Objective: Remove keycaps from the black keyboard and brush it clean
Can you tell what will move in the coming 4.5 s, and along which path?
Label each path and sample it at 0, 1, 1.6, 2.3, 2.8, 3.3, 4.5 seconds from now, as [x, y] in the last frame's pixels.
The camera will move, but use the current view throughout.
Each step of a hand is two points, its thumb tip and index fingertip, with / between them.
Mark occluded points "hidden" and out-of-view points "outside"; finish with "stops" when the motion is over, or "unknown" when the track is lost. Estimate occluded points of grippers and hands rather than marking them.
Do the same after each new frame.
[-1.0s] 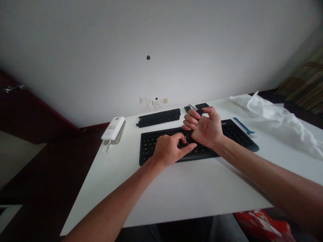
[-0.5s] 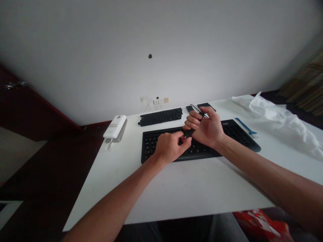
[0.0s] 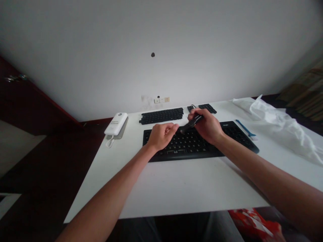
black handheld cleaning tool: [192, 124] [189, 137] [189, 138] [187, 143] [185, 146] [184, 138] [223, 111]
left hand: [177, 125]/[171, 135] [171, 124]/[163, 133] [171, 125]/[163, 133] [171, 125]/[164, 134] [171, 125]/[164, 133] [171, 125]/[164, 134] [172, 128]/[168, 133]
right hand: [196, 110]/[195, 113] [186, 124]/[195, 131] [184, 124]/[196, 133] [183, 126]/[196, 134] [180, 131]/[193, 137] [182, 128]/[179, 138] [225, 111]/[219, 106]

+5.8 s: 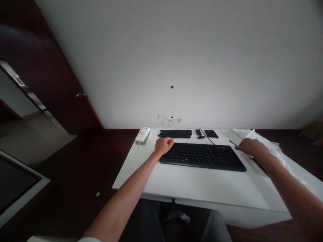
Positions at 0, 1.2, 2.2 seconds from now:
left hand: [172, 140]/[170, 145] [160, 133]/[159, 143] [160, 133]/[159, 142]

